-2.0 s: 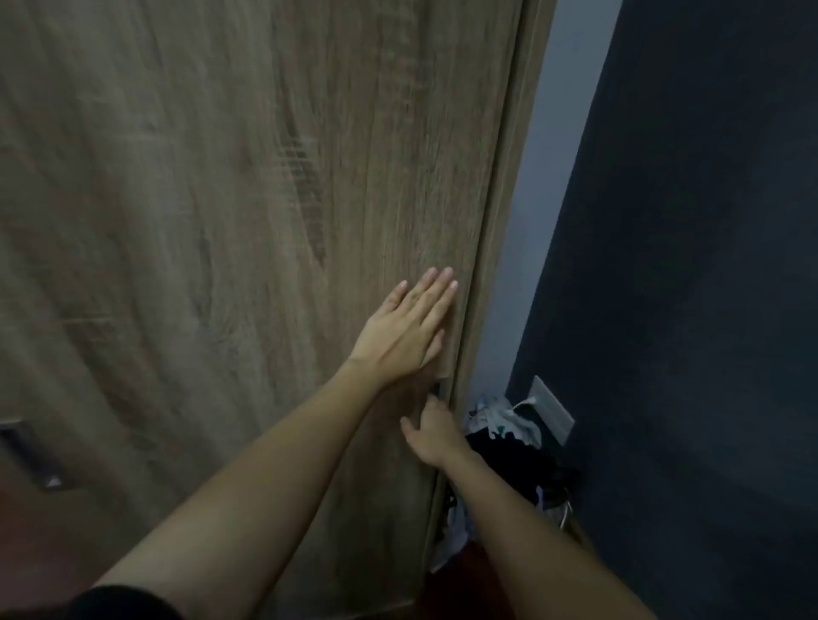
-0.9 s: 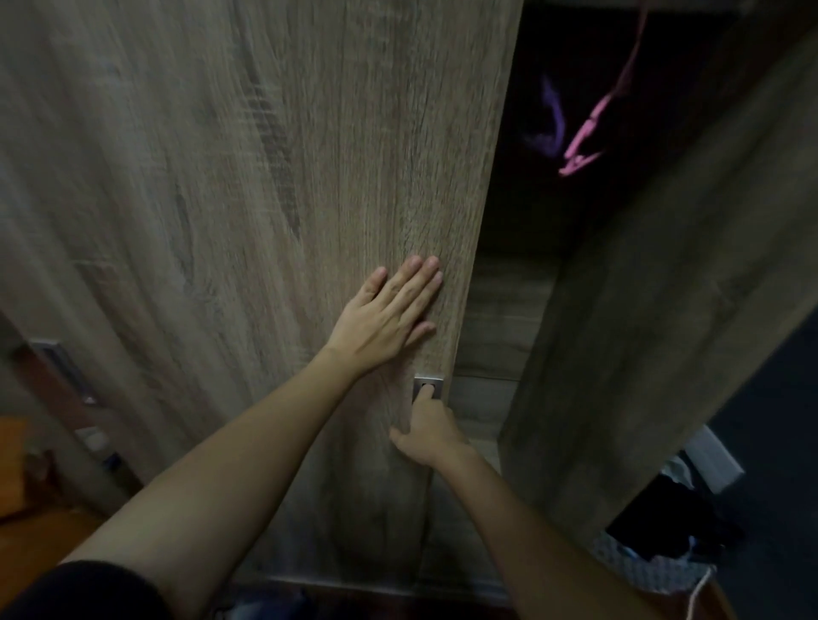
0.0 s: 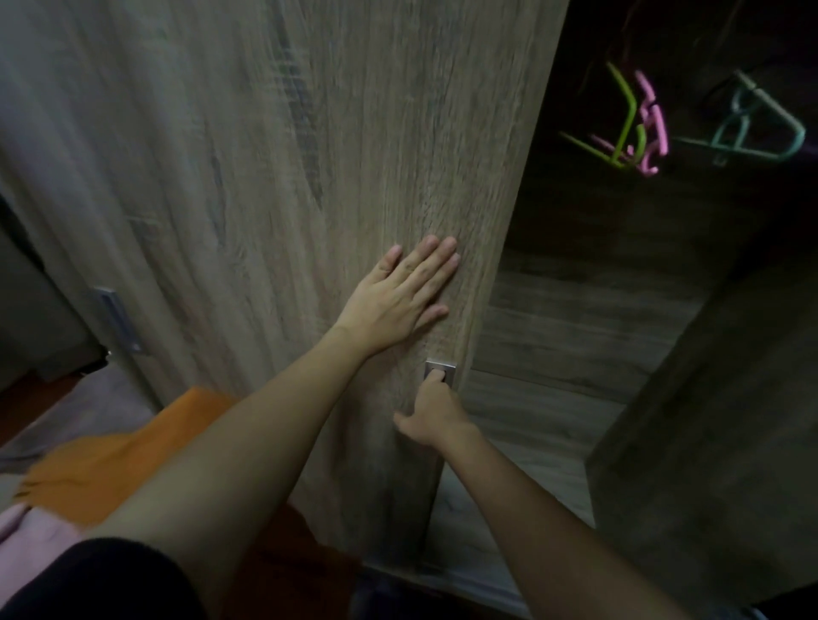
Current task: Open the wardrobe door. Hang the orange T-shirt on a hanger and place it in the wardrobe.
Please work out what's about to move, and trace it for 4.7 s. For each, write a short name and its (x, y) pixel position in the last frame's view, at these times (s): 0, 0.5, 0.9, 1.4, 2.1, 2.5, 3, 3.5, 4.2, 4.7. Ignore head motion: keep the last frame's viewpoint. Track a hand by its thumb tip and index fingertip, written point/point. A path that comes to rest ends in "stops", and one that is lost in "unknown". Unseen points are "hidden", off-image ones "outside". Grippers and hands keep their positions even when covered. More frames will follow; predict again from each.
wooden sliding wardrobe door: (288, 236) (264, 149) stops
orange T-shirt: (141, 460) (141, 460) (204, 529) (189, 526) (495, 448) (679, 543) (723, 508) (737, 497) (762, 447) outside
left hand: (446, 302)/(454, 252) (352, 347)/(326, 292) (95, 557)/(33, 519) (76, 587)/(16, 536) (371, 315)/(394, 292) (768, 182)/(738, 158) (670, 193)/(631, 179) (577, 242)/(621, 230) (641, 207)/(649, 225) (693, 17)/(617, 24)
right hand: (392, 412)/(427, 384) (383, 418)/(401, 395) (150, 426)/(183, 409) (133, 411)/(140, 419) (536, 218)/(522, 252) (752, 280)/(727, 274) outside outside outside outside

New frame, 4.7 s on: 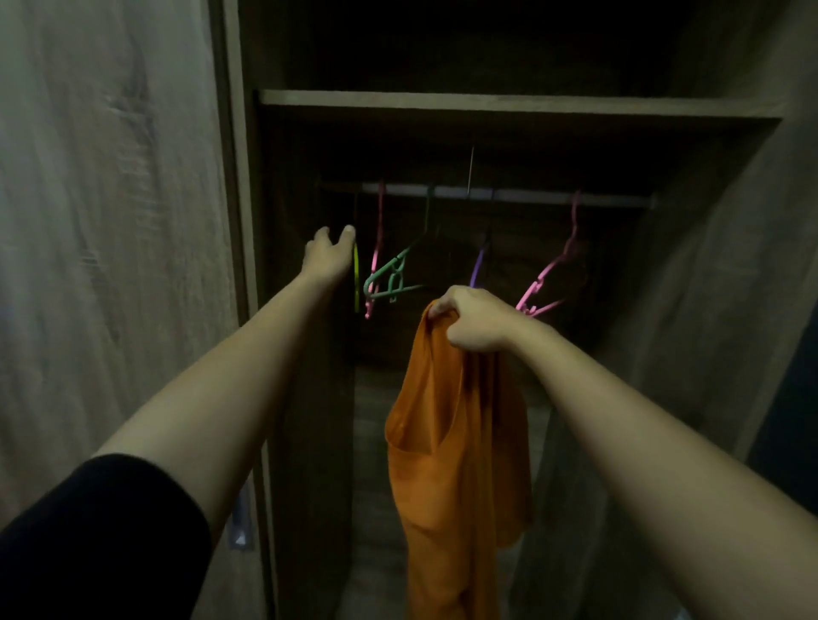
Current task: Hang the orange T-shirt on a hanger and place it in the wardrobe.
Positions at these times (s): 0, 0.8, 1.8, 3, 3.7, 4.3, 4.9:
orange T-shirt: (454, 467) (447, 452) (335, 510) (408, 520) (339, 559) (317, 572) (302, 550)
lime green hanger: (357, 266) (317, 243) (273, 414) (367, 357) (359, 373) (359, 366) (337, 340)
left hand: (347, 229)/(325, 229) (313, 264)/(300, 260) (198, 424)/(211, 419) (262, 504)/(280, 491) (238, 421)/(238, 421) (255, 373)/(256, 376) (204, 356)/(196, 373)
right hand: (455, 328)/(424, 310) (462, 343)/(431, 318) (320, 388)/(293, 344) (444, 333)/(457, 325) (433, 359)/(428, 361) (445, 371)/(443, 383) (432, 346)/(429, 339)

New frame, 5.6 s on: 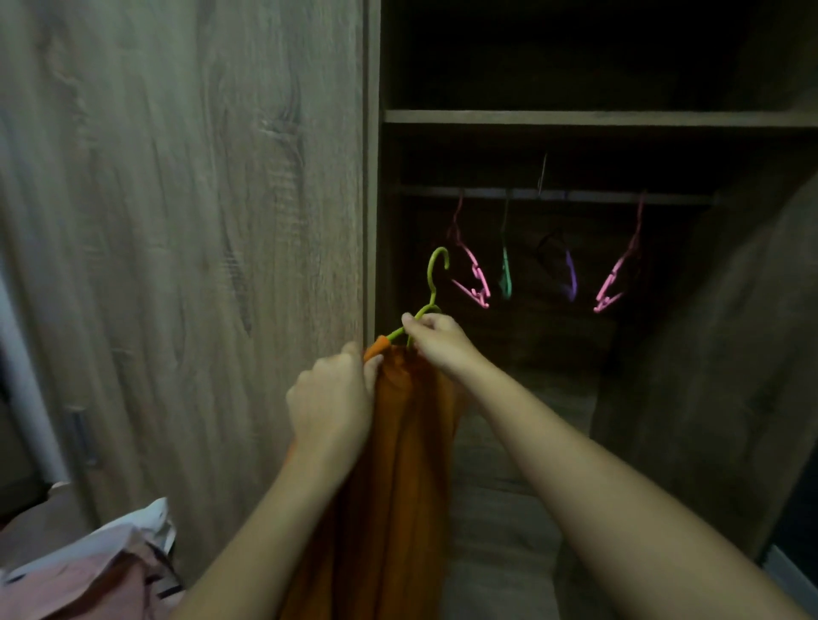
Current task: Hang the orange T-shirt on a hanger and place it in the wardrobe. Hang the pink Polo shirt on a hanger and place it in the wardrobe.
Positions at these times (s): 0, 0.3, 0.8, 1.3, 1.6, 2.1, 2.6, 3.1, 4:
orange T-shirt: (390, 492) (419, 447) (440, 362) (437, 380) (427, 395) (412, 381) stops
lime green hanger: (422, 317) (428, 245) (427, 199) (433, 215) (428, 206) hidden hidden hidden hidden
pink polo shirt: (83, 582) (83, 582) (83, 582) (83, 582) (83, 582) (83, 582) outside outside (304, 564)
left hand: (385, 347)/(364, 355) (440, 324)/(432, 288) (448, 250)/(432, 224) (458, 279)/(437, 249) (436, 313)/(408, 278) (198, 525)/(186, 490) outside (0, 573)/(35, 510) (225, 427)/(246, 414)
right hand: (401, 310)/(400, 332) (413, 262)/(423, 252) (424, 206)/(417, 216) (428, 234)/(425, 237) (424, 237)/(422, 223) (307, 401)/(318, 377) (91, 557)/(123, 523) (90, 513)/(53, 539) (431, 350)/(401, 347)

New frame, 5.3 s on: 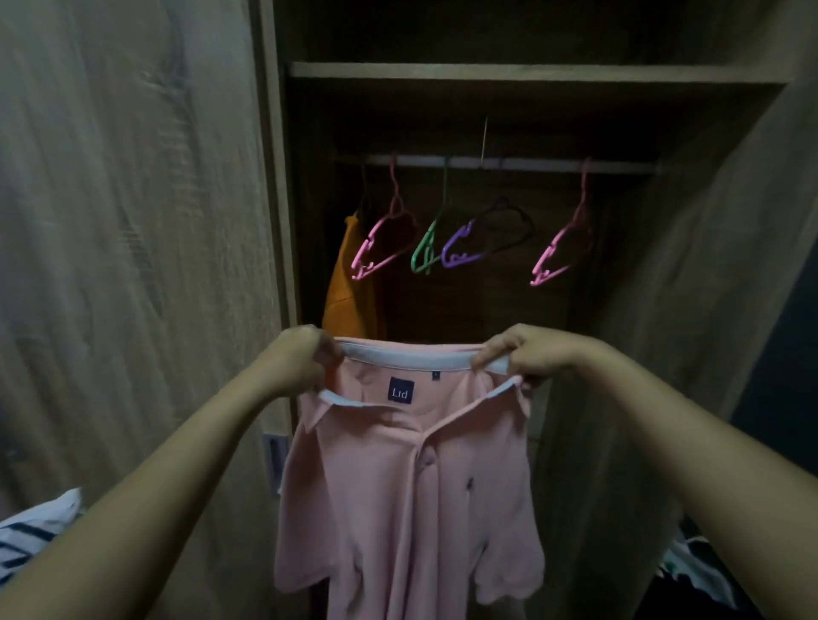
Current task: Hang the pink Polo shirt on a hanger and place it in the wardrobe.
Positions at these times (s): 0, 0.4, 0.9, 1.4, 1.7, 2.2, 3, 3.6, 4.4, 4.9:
pink polo shirt: (415, 486) (468, 430) (501, 372) (466, 429) (430, 499) (394, 526) (348, 619) outside outside (266, 581)
pink hanger: (387, 239) (390, 236) (395, 228) (367, 253) (304, 337) (303, 386) (326, 347) (436, 402) (392, 358) (297, 320)
left hand: (320, 368)/(345, 350) (384, 242)/(377, 229) (388, 227)/(384, 223) (345, 255)/(336, 259) (254, 339)/(225, 359) (190, 417)/(184, 432) (302, 499)/(305, 471) (208, 533)/(256, 472) (252, 406)/(245, 374) (154, 358)/(161, 357)
right hand: (520, 371)/(475, 369) (482, 321)/(464, 321) (499, 303)/(480, 291) (475, 336)/(457, 328) (448, 360)/(443, 355) (408, 376)/(395, 356) (327, 307)/(370, 315) (452, 397)/(447, 378) (419, 339)/(423, 336) (549, 361)/(546, 373)

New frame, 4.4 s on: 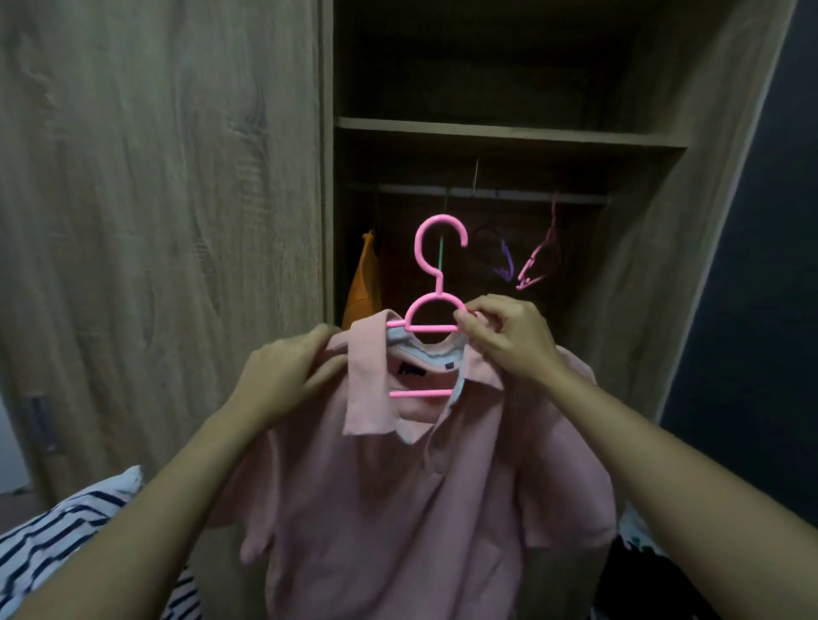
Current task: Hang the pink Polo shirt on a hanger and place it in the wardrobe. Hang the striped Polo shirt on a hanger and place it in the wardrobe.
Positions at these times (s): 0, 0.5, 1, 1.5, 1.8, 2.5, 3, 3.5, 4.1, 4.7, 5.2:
pink polo shirt: (415, 479) (368, 465) (399, 470) (415, 467) (421, 466) (412, 452) (429, 359) (421, 363) (358, 453) stops
pink hanger: (435, 330) (364, 306) (403, 318) (419, 317) (432, 314) (440, 276) (429, 228) (425, 235) (416, 219) stops
navy and white striped polo shirt: (70, 531) (70, 531) (70, 531) (70, 531) (70, 531) (70, 531) (70, 531) (70, 531) (70, 531) (32, 586) outside
left hand: (349, 358)/(334, 341) (270, 329)/(262, 333) (310, 332)/(308, 336) (311, 346)/(314, 354) (315, 349)/(293, 367) (443, 322)/(431, 303) (437, 257)/(429, 233) (445, 275)/(430, 249) (324, 347)/(316, 327) outside outside
right hand: (459, 313)/(457, 313) (540, 330)/(537, 342) (502, 330)/(505, 350) (520, 318)/(516, 335) (510, 330)/(511, 310) (415, 271)/(416, 277) (413, 229)/(412, 223) (409, 238)/(407, 240) (335, 277)/(335, 258) (32, 515)/(54, 503) (83, 464)/(86, 475)

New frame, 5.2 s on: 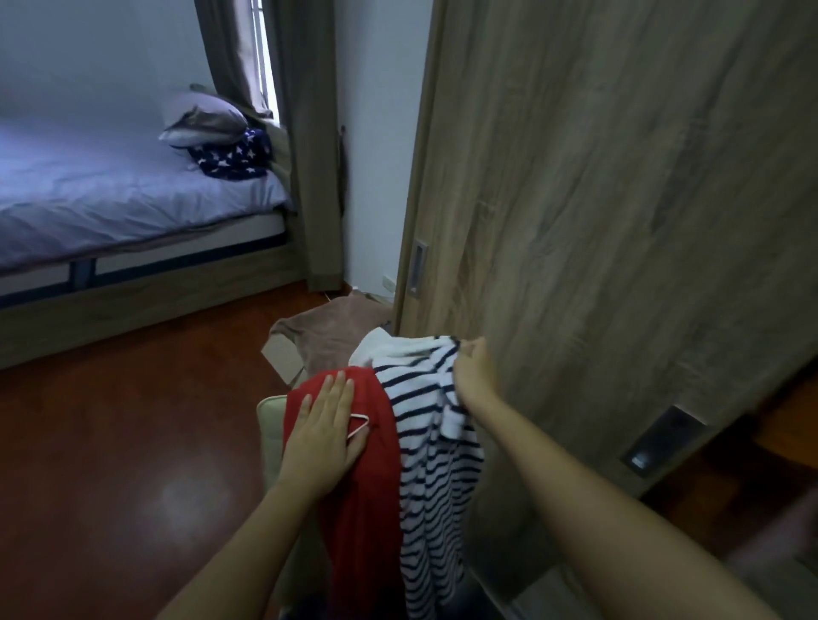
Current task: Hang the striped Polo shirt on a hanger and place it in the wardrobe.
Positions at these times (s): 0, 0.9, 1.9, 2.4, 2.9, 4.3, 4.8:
navy and white striped polo shirt: (432, 454) outside hidden outside outside outside hidden
left hand: (366, 424)/(346, 395) outside unknown
right hand: (464, 341)/(459, 349) outside outside outside outside unknown

